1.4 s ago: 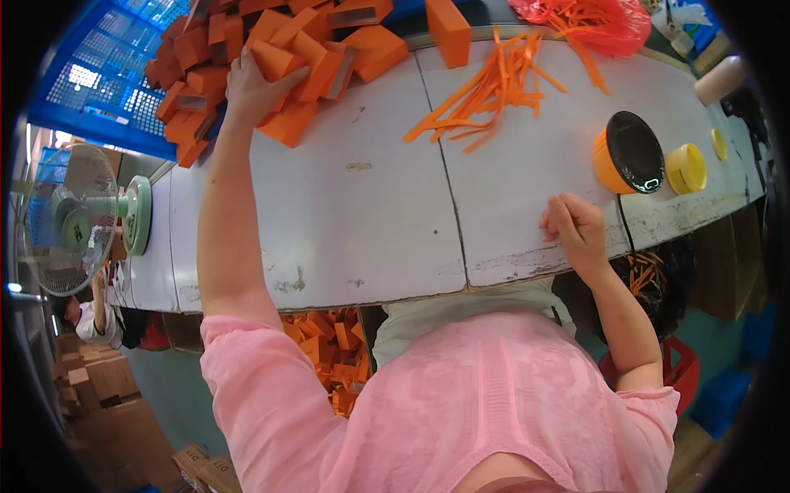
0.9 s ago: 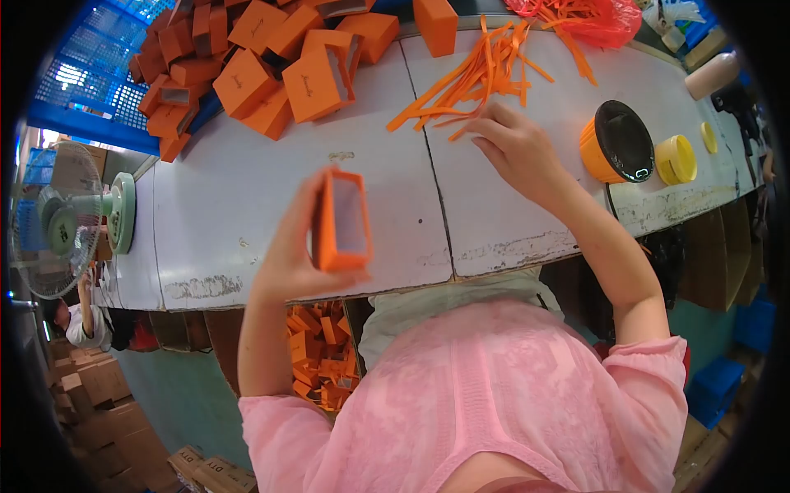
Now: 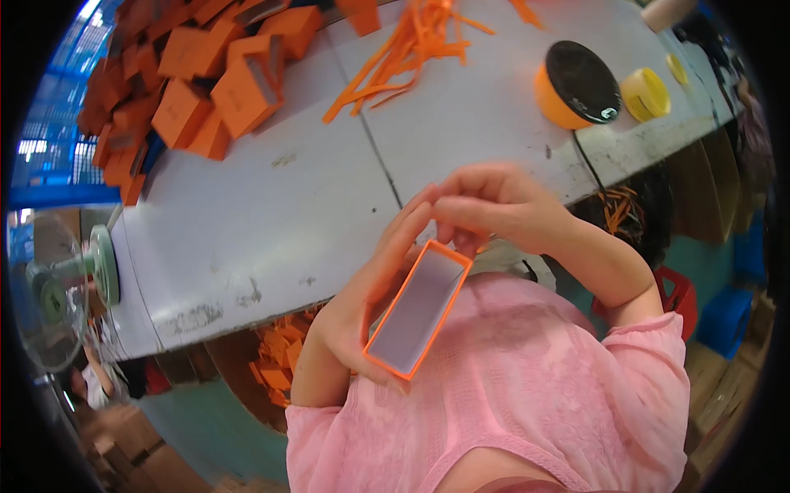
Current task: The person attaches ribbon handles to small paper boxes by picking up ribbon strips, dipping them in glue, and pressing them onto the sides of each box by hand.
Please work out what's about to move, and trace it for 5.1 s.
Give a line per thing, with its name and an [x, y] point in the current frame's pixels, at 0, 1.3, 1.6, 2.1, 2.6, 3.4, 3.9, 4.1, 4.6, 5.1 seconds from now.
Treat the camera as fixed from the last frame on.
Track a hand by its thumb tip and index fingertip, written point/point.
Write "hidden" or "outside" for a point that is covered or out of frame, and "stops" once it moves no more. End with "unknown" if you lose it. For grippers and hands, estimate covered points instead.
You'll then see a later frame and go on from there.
small orange paper box: [417, 309] [430, 233] [467, 217] [467, 229] [430, 216] [519, 214] [498, 206] [515, 216] [506, 233] [462, 252]
orange ribbon strip: hidden [610, 175] [497, 244] [513, 242] [525, 218] [582, 205] [581, 212] [556, 239] [535, 252] [530, 263]
left hand: [401, 414]/[431, 204] [460, 297]/[411, 163] [481, 248]/[463, 151] [472, 250]/[469, 171] [448, 261]/[410, 146] [509, 256]/[524, 145] [497, 252]/[491, 130] [513, 256]/[517, 131] [487, 250]/[522, 165] [459, 306]/[455, 146]
right hand: [443, 189]/[437, 205] [614, 154]/[617, 169] [500, 248]/[512, 252] [493, 248]/[503, 238] [589, 195]/[590, 206] [617, 121]/[614, 135] [604, 158]/[604, 173] [552, 208]/[566, 216] [527, 214]/[541, 214] [533, 182]/[514, 168]

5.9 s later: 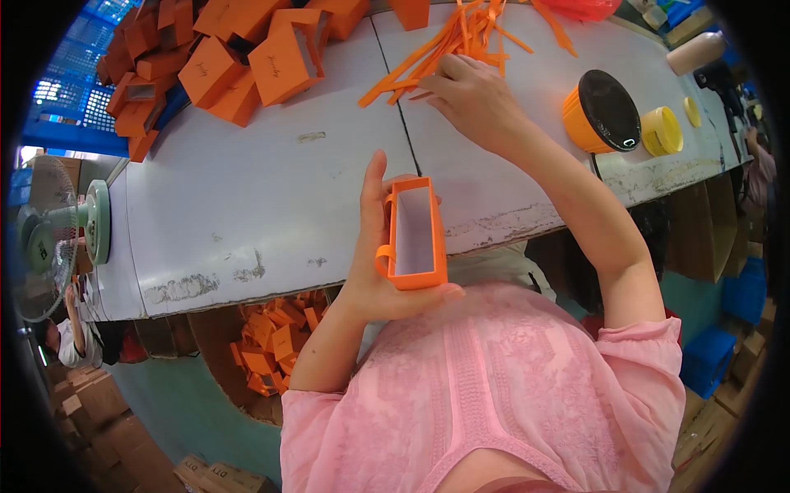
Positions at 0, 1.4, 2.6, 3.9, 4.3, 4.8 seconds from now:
small orange paper box: [415, 233] [470, 262] [514, 225] [467, 218] [499, 211] [556, 218]
orange ribbon strip: [383, 256] [425, 251] [502, 248] [450, 233] [483, 217] [540, 225]
orange ribbon strip: [426, 91] [631, 213] [571, 223] [536, 233] [581, 204] [598, 217]
left hand: [460, 295]/[376, 152] [478, 358]/[467, 171] [507, 239]/[538, 156] [470, 253]/[470, 137] [492, 249]/[507, 130] [534, 252]/[580, 147]
right hand: [433, 92]/[433, 87] [644, 159]/[638, 170] [523, 247]/[537, 249] [590, 224]/[592, 241] [648, 176]/[644, 175] [640, 148]/[637, 163]

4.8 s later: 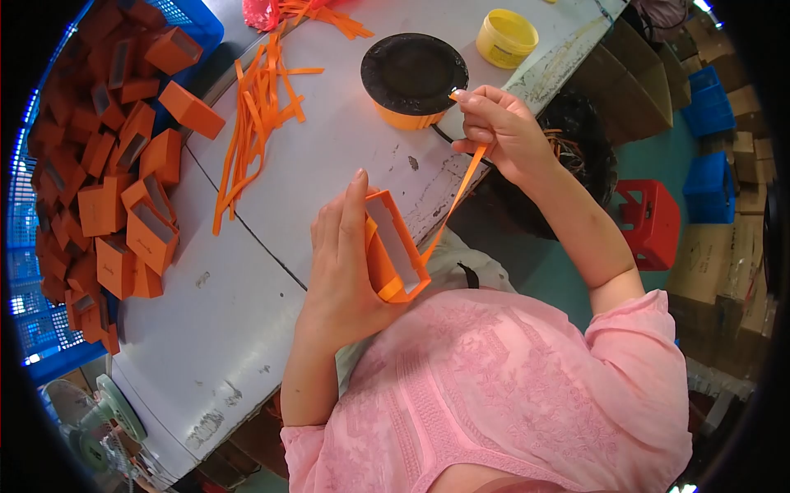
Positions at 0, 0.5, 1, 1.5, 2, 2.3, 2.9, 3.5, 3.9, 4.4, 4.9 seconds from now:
small orange paper box: [394, 246] [374, 255] [390, 275] [375, 297] hidden hidden hidden hidden hidden hidden hidden
small orange paper box: [152, 238] [152, 238] [152, 238] [152, 238] [152, 238] [152, 238] [270, 347] [259, 361] [261, 402] [286, 405] [294, 368]
orange ribbon strip: [379, 265] [359, 271] [383, 293] [370, 312] hidden hidden hidden hidden hidden hidden hidden
orange ribbon strip: [459, 197] [462, 225] [429, 275] [415, 290] hidden hidden hidden hidden hidden hidden hidden
orange ribbon strip: hidden hidden hidden hidden hidden hidden [229, 198] [225, 215] [253, 306] [288, 280] [476, 199]
left hand: [407, 278]/[360, 169] [398, 283]/[335, 182] [391, 284]/[363, 201] [379, 301]/[342, 230] [282, 445]/[198, 419] [184, 263]/[111, 241] [304, 371]/[233, 312] [306, 392]/[225, 320] [297, 474]/[238, 321] [315, 424]/[276, 298] [313, 442]/[284, 289]
right hand: [464, 89]/[472, 107] [449, 163]/[461, 177] [389, 240]/[417, 232] [365, 255]/[372, 256] [331, 202]/[350, 220] [333, 209]/[350, 218] [240, 193]/[234, 181] [240, 217]/[243, 209] [277, 305]/[291, 312] [300, 309]/[303, 311] [467, 104]/[471, 124]

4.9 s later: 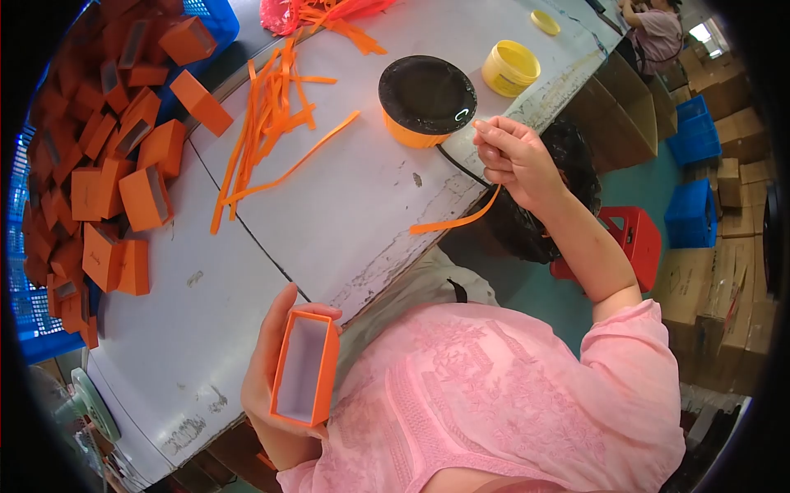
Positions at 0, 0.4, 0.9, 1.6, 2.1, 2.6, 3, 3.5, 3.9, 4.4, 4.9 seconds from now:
small orange paper box: [306, 369] [305, 360] [330, 289] [347, 299] [308, 301] [367, 272] [391, 263] [376, 265] [382, 277] [377, 297] [316, 303]
orange ribbon strip: [484, 211] [480, 210] [400, 259] [411, 276] [411, 255] [449, 226] [459, 215] [450, 241] [428, 280] [427, 298] [384, 386]
left hand: [334, 445]/[293, 288] [344, 437]/[294, 288] [356, 308]/[279, 233] [354, 307]/[323, 253] [345, 330]/[262, 246] [393, 307]/[333, 206] [406, 299]/[369, 196] [400, 294]/[342, 192] [390, 293]/[355, 206] [382, 314]/[354, 225] [313, 405]/[256, 262]
right hand: [481, 123]/[483, 141] [469, 119]/[480, 137] [390, 292]/[406, 290] [380, 308]/[391, 300] [478, 189]/[480, 197] [489, 125]/[482, 138] [465, 121]/[466, 141] [436, 204]/[444, 219] [392, 243]/[410, 245] [385, 265]/[384, 263] [357, 272]/[361, 266]

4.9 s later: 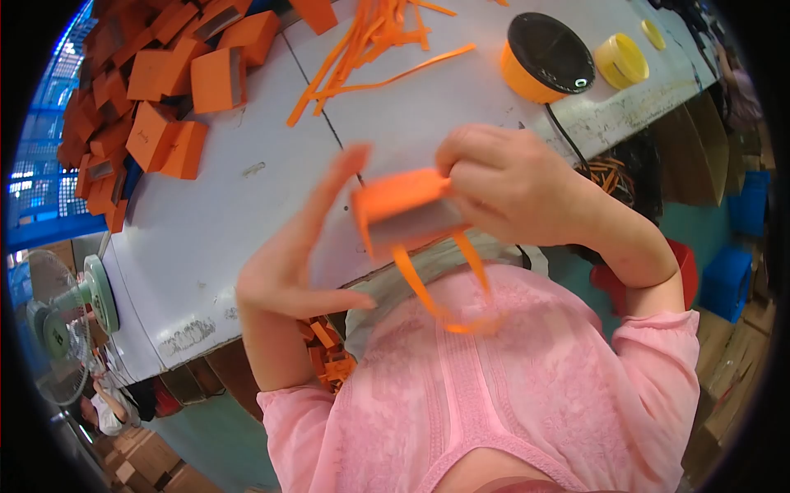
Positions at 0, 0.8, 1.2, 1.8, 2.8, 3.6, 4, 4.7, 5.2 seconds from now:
small orange paper box: [407, 213] [313, 294] [348, 305] [375, 283] [388, 240] [452, 219] [442, 217] [446, 194] [520, 190]
orange ribbon strip: [459, 325] [279, 270] [311, 291] [335, 261] [356, 228] [446, 237] [431, 230] [427, 200] [502, 194]
orange ribbon strip: [397, 76] [393, 158] [435, 212] [512, 219] [585, 176] [494, 238] [461, 231] [523, 170] [562, 183]
left hand: [362, 331]/[353, 149] [305, 363]/[327, 185] [348, 390]/[375, 191] [386, 373]/[377, 181] [426, 307]/[361, 152] [446, 233]/[441, 140] [443, 235]/[433, 139] [459, 239]/[418, 107] [510, 234]/[521, 102]
right hand: [462, 192]/[473, 185] [384, 166]/[390, 167] [444, 208]/[437, 217] [524, 147]/[524, 161] [606, 103]/[612, 120] [473, 234]/[493, 229] [462, 235]/[472, 247] [611, 107]/[604, 114] [598, 87]/[588, 102]

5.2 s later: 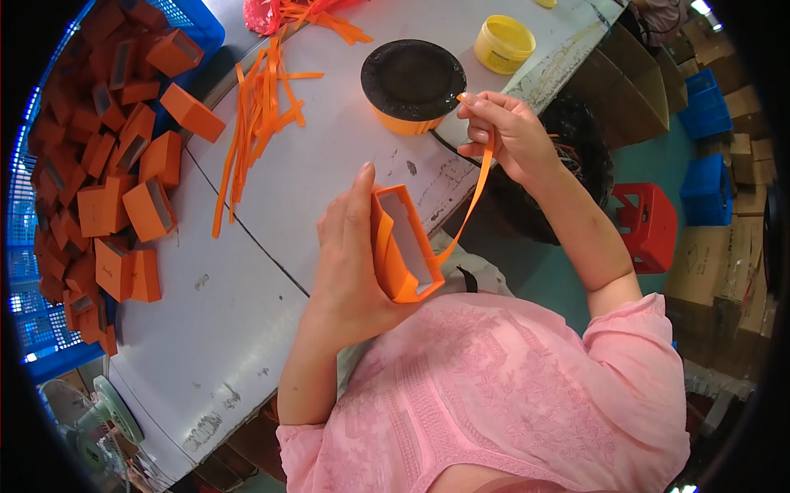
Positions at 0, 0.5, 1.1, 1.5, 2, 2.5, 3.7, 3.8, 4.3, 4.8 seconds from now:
small orange paper box: [405, 244] [389, 242] [396, 262] [399, 280] [273, 440] hidden hidden hidden hidden hidden
small orange paper box: [115, 267] [115, 267] [115, 267] [115, 267] [115, 267] [112, 257] [274, 408] [278, 408] [312, 435] [307, 397]
small orange paper box: [146, 276] [146, 276] [146, 276] [146, 276] [146, 276] [151, 269] [206, 328] stops
orange ribbon strip: [388, 255] [369, 253] [386, 275] [397, 283] [272, 453] hidden hidden hidden hidden hidden
orange ribbon strip: [476, 197] [482, 189] [450, 262] [438, 273] [299, 401] hidden hidden hidden hidden hidden
orange ribbon strip: hidden hidden hidden hidden hidden hidden [230, 279] [238, 282] [294, 278] [480, 215]
left hand: [420, 280]/[368, 165] [415, 281]/[348, 169] [403, 282]/[372, 185] [387, 287]/[382, 211] [310, 460]/[231, 409] [140, 257]/[90, 253] [290, 475]/[258, 338] [296, 475]/[263, 334] [332, 492]/[307, 377] [345, 456]/[310, 331]
right hand: [468, 93]/[463, 113] [471, 106]/[481, 125] [405, 231]/[429, 235] [396, 241]/[394, 240] [348, 204]/[377, 226] [344, 209]/[375, 224] [294, 307]/[238, 324] [302, 309]/[244, 324] [318, 372]/[309, 353] [463, 125]/[461, 145]

